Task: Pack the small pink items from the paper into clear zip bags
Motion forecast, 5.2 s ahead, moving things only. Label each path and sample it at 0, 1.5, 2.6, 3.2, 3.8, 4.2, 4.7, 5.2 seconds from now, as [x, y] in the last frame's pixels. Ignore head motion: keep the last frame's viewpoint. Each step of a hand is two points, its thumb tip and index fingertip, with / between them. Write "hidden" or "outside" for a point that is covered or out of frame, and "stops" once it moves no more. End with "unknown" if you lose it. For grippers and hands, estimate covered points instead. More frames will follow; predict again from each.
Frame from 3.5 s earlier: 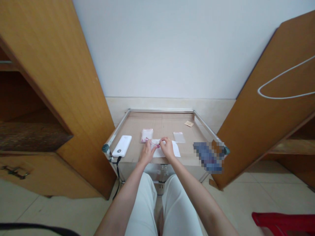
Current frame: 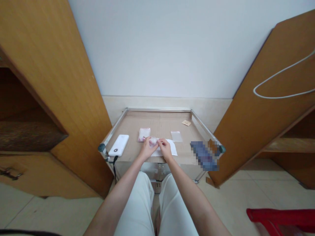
clear zip bag: [153, 142] [154, 150] [153, 153] [153, 153] [154, 151] [154, 149] [155, 148] [156, 146]
left hand: [156, 144]/[152, 138] [152, 143]/[152, 143] [156, 145]/[155, 145] [156, 145]/[155, 145] [154, 143]/[153, 144] [153, 142]/[153, 142] [154, 143]/[153, 144] [155, 144]/[154, 145]

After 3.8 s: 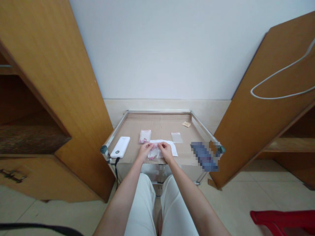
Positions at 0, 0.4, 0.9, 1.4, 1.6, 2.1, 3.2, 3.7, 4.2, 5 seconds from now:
clear zip bag: [155, 152] [155, 151] [156, 149] [156, 147] [156, 146] [158, 144] [146, 134] stops
left hand: [155, 144]/[154, 146] [153, 144]/[154, 144] [154, 144]/[154, 146] [156, 145]/[155, 146] [154, 144]/[153, 144] [160, 151]/[155, 144] [149, 137]/[143, 132] [145, 142]/[146, 145] unknown
right hand: [159, 144]/[158, 147] [159, 143]/[159, 147] [161, 141]/[160, 144] [161, 141]/[160, 143] [162, 141]/[160, 143] [163, 141]/[162, 142] [162, 140]/[162, 141] [162, 141]/[161, 142] [173, 136]/[174, 135] [179, 137]/[179, 137]

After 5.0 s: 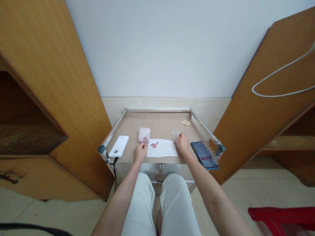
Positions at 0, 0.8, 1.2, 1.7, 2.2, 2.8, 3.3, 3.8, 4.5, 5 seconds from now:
clear zip bag: [175, 135] [166, 132] [157, 137] [155, 147] [155, 148] [155, 149] [154, 147] stops
left hand: [146, 144]/[146, 150] [147, 141]/[146, 141] [153, 140]/[150, 137] [155, 139]/[157, 143] [156, 138]/[156, 143] [156, 142]/[156, 144] [156, 145]/[156, 147] [154, 145]/[154, 148] [155, 147]/[155, 149] [158, 150]/[156, 140]
right hand: [179, 136]/[179, 136] [169, 137]/[167, 135] [161, 147]/[159, 145] [162, 142]/[158, 140] [161, 141]/[157, 142] [157, 143]/[157, 143] [157, 145]/[156, 146] [158, 144]/[159, 145] [156, 147]/[153, 145] [156, 146]/[155, 142]

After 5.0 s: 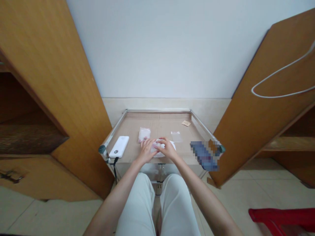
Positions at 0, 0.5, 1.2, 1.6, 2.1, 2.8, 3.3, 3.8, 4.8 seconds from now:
left hand: [158, 150]/[156, 140] [152, 147]/[149, 139] stops
right hand: [156, 147]/[155, 143] [162, 139]/[161, 140] [158, 145]/[158, 147] [155, 146]/[156, 148] [157, 144]/[157, 145] [157, 140]/[154, 140] [157, 144]/[155, 145] [158, 141]/[157, 141] [156, 145]/[155, 145]

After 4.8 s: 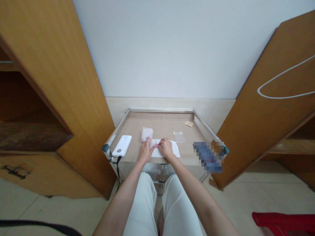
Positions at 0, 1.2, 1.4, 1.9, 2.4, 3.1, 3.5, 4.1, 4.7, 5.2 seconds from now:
right hand: [159, 145]/[158, 145] [157, 145]/[158, 145] [159, 139]/[159, 140] [159, 141]/[158, 141] [156, 146]/[157, 147] [158, 137]/[156, 138] [161, 144]/[160, 144] [163, 137]/[162, 137] [162, 142]/[161, 143] [163, 141]/[160, 145]

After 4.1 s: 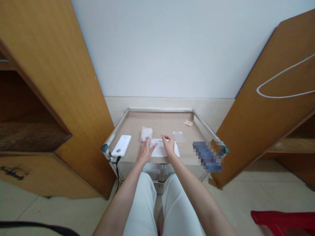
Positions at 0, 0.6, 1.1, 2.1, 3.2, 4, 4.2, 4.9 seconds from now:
clear zip bag: [154, 142] [153, 142] [156, 140] [158, 149] [158, 153] stops
left hand: [154, 146]/[151, 139] [154, 146]/[150, 138] [158, 142]/[155, 136] [156, 142]/[156, 143] [157, 144]/[157, 145] [159, 146]/[159, 147] [160, 146]/[159, 147] [157, 144]/[157, 145]
right hand: [163, 136]/[162, 137] [162, 141]/[160, 143] [163, 141]/[159, 144] [163, 140]/[163, 147] [161, 144]/[160, 146] [159, 146]/[159, 147] [159, 146]/[159, 147] [161, 144]/[160, 147]

